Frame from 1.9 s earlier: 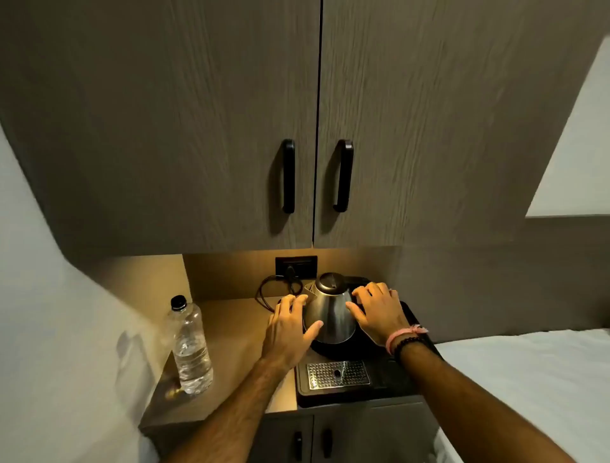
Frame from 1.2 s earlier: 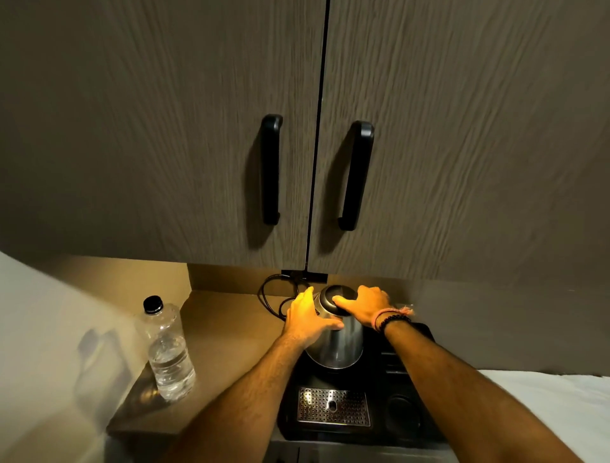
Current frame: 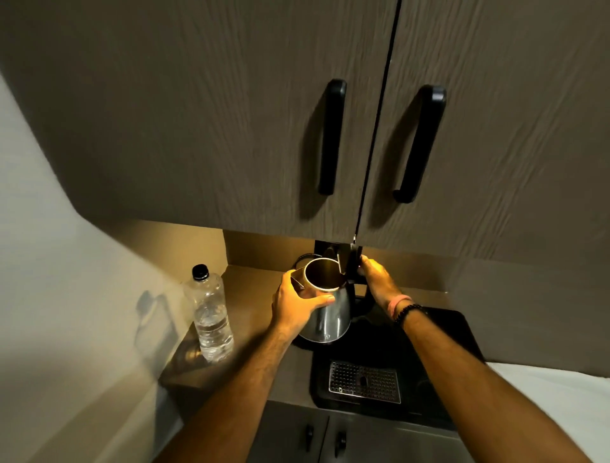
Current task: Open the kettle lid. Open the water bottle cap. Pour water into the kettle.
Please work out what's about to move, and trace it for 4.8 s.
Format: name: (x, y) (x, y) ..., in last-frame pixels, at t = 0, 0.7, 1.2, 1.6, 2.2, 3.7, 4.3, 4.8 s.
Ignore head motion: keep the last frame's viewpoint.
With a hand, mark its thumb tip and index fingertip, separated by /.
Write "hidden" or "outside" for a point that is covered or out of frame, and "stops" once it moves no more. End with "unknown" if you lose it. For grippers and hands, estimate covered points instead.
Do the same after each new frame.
stainless steel electric kettle: (325, 303) (278, 330) stops
clear plastic water bottle: (210, 315) (210, 315) (210, 315) (210, 315) (210, 315) (210, 351) (203, 350) (202, 351)
black bottle cap: (200, 272) (200, 272) (200, 272) (198, 269) (232, 355) (232, 368) stops
left hand: (335, 299)/(300, 273) (277, 330)/(238, 304) (204, 272)/(188, 255) (211, 272)/(197, 267) (233, 358)/(231, 353) (242, 343)/(230, 302) (231, 353)/(224, 313) (234, 350)/(222, 311)
right hand: (356, 254)/(349, 268) (297, 292)/(298, 292) (303, 297)/(316, 275) (297, 294)/(314, 275) stops

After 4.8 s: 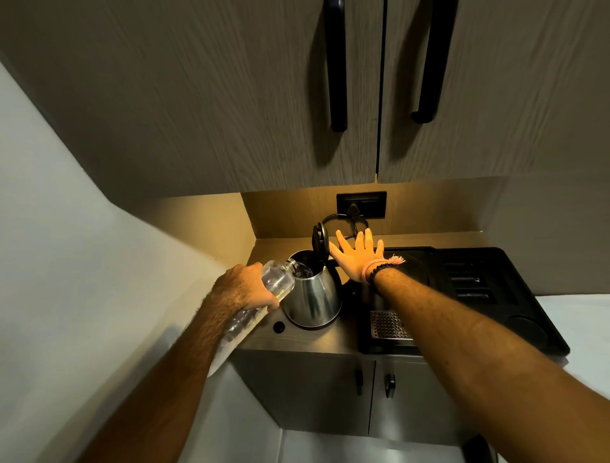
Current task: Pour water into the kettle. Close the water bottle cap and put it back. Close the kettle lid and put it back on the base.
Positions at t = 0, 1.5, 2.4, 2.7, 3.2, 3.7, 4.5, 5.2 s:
clear plastic water bottle: (249, 311) (244, 286) stops
black bottle cap: (278, 327) (278, 327) (243, 269) (230, 247) (226, 246) stops
left hand: (277, 309)/(260, 277) (274, 291)/(228, 275) (275, 287)/(271, 277) (235, 244)/(227, 239) (236, 243)/(228, 240) (229, 240)/(216, 228) (312, 281)/(284, 251) (308, 254)/(276, 258)
right hand: (325, 248)/(341, 234) (329, 251)/(342, 236) (328, 249)/(343, 236) (326, 248)/(343, 236) (326, 247)/(344, 235) (310, 247)/(328, 231) (326, 273)/(334, 242) (348, 261)/(342, 251)

